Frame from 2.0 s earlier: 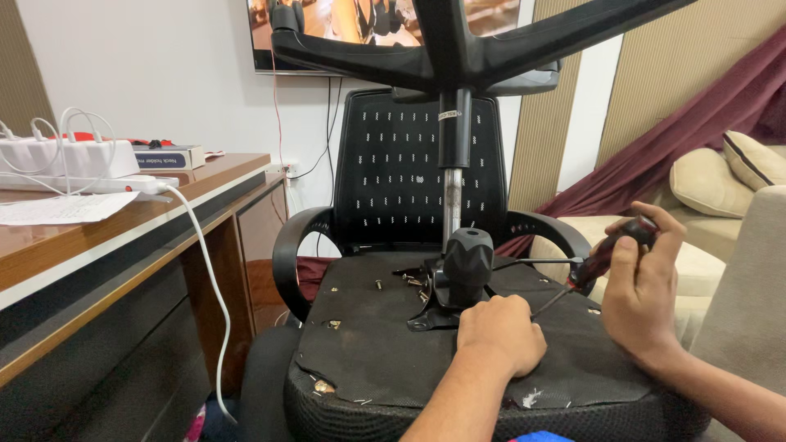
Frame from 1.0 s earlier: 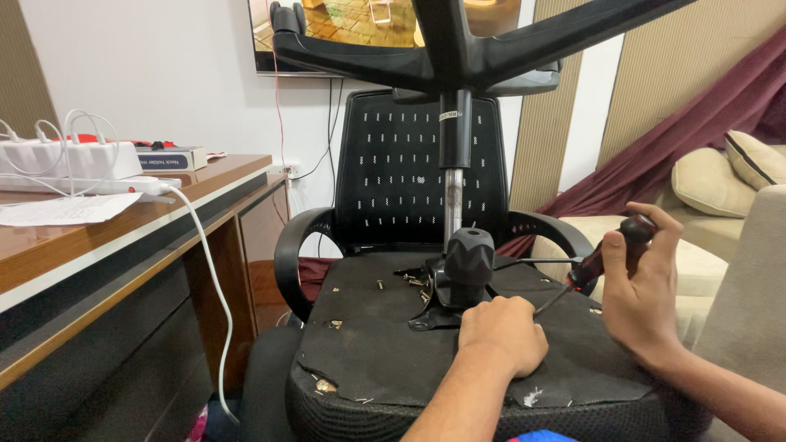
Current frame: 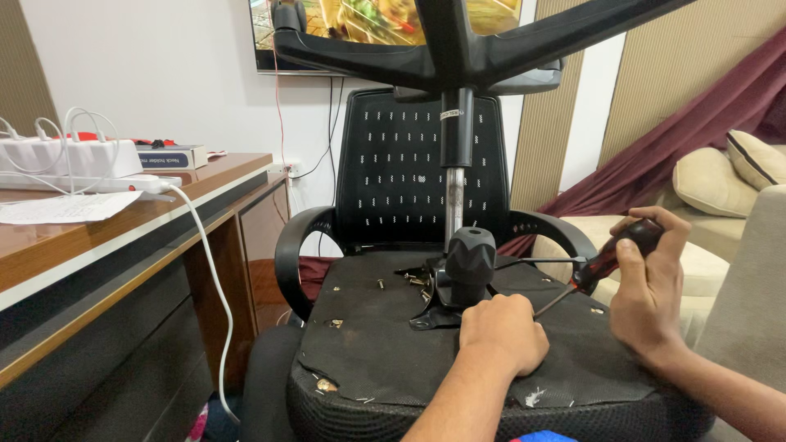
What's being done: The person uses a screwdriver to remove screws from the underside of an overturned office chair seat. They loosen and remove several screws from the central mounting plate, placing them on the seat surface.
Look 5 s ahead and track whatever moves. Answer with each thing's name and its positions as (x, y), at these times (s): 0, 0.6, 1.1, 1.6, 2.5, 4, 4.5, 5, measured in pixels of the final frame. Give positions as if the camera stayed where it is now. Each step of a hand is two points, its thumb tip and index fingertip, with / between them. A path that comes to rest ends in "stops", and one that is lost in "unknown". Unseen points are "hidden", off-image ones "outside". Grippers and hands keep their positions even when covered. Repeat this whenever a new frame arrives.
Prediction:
right hand: (628, 237)/(637, 208) (630, 236)/(637, 205) (608, 234)/(643, 192) (616, 233)/(638, 210) (615, 236)/(647, 203) (632, 245)/(636, 213) (627, 230)/(645, 202) (614, 230)/(640, 201)

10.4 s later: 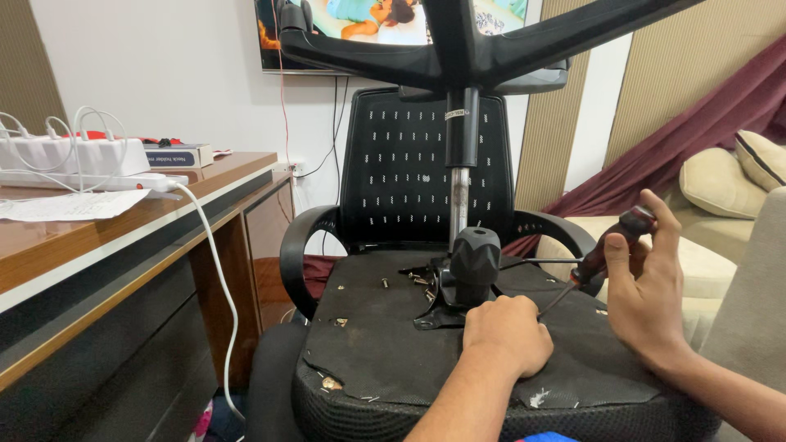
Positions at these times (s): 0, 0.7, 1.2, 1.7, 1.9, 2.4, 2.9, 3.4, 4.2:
red and black screwdriver: (593, 262) (595, 263) (596, 266) (595, 263) (599, 265) (594, 261) (594, 264) (594, 261) (549, 278)
left hand: (542, 328)/(529, 328) (542, 327)/(526, 329) (541, 328)/(526, 332) (540, 328)/(527, 331) (538, 328)/(527, 331) (539, 327)/(527, 329) (539, 328)/(528, 330) (540, 328)/(529, 328) (522, 299)/(525, 276)
right hand: (612, 238)/(644, 198) (615, 234)/(645, 206) (628, 242)/(642, 206) (621, 238)/(649, 198) (631, 244)/(649, 205) (614, 235)/(648, 197) (618, 235)/(645, 207) (621, 237)/(643, 196) (551, 297)/(539, 264)

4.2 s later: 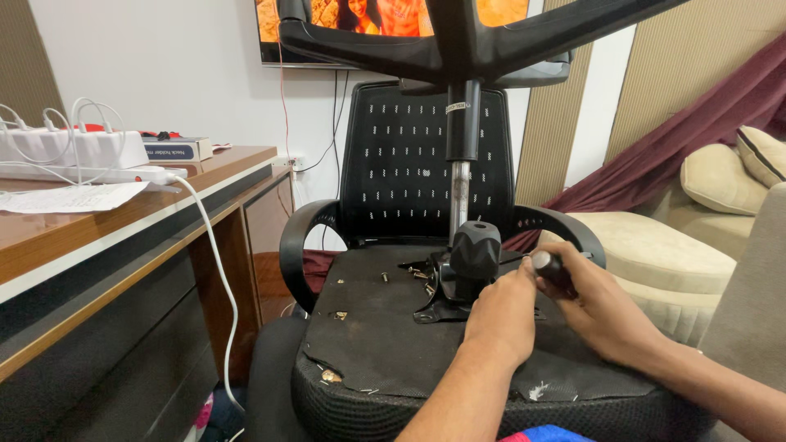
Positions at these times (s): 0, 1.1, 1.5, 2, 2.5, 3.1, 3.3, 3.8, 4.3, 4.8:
red and black screwdriver: (550, 271) (538, 282) (540, 283) (538, 284) (543, 276) (546, 271) (544, 296) (563, 339) (603, 378) (576, 375)
left hand: (523, 292)/(526, 269) (409, 272)/(419, 263) (403, 278)/(403, 269) (416, 283)/(409, 283) (419, 284)/(430, 277) (454, 232)/(449, 238) (477, 271)/(464, 257) (515, 341)/(474, 298) (528, 441)/(484, 372) (516, 432)/(484, 352)
right hand: (552, 291)/(540, 257) (526, 297)/(526, 271) (523, 299)/(524, 274) (526, 302)/(525, 277) (528, 291)/(531, 270) (536, 285)/(542, 263) (517, 303)/(530, 279) (526, 357)/(519, 334) (572, 428)/(542, 353) (546, 421)/(526, 353)

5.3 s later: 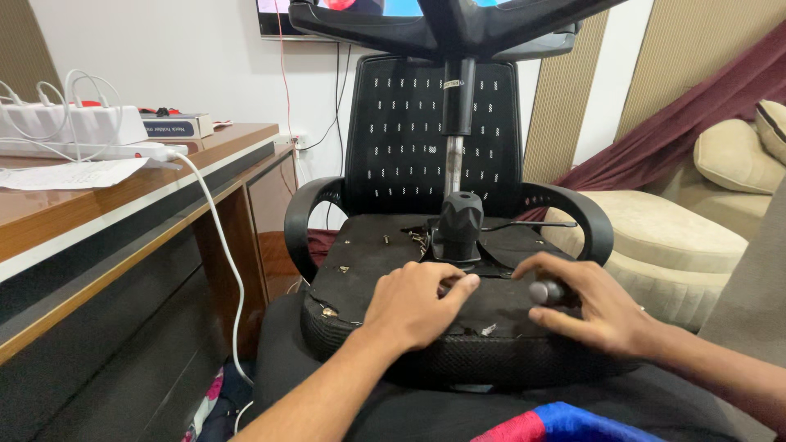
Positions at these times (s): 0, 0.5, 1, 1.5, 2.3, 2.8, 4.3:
red and black screwdriver: (553, 292) (679, 233) (690, 235) (675, 228) (687, 226) (705, 223) (681, 224)
left hand: (475, 283)/(462, 282) (627, 333)/(606, 298) (657, 332)/(628, 285) (648, 315)/(639, 302) (644, 312)/(636, 312) (649, 316)/(637, 316) (645, 310)/(628, 312)
right hand: (538, 315)/(526, 280) (699, 203)/(685, 175) (705, 202)/(739, 153) (663, 209)/(710, 144) (683, 220)/(752, 145) (708, 201)/(777, 135) (670, 193)/(720, 150)

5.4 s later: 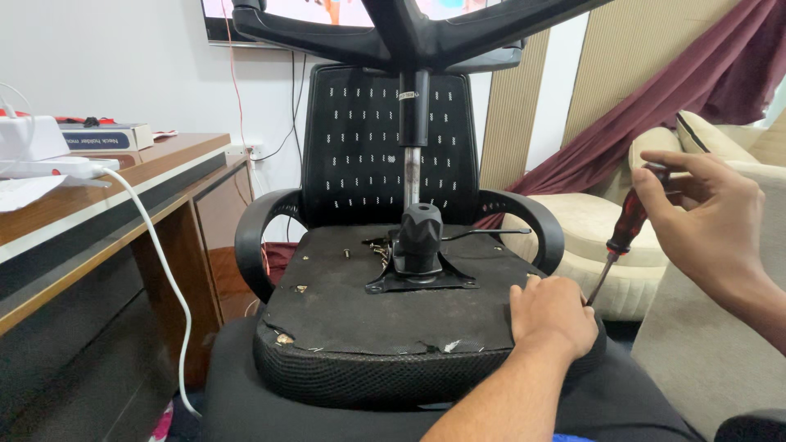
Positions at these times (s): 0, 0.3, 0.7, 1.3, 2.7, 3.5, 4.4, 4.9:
red and black screwdriver: (624, 233) (628, 239) (629, 236) (648, 244) (639, 247) stops
right hand: (641, 177)/(648, 158) (658, 171)/(642, 161) (650, 172)/(654, 152) (686, 181)/(691, 171) (663, 203)/(685, 168) (681, 212)/(689, 172) (686, 203)/(702, 166) (646, 208)/(700, 162)

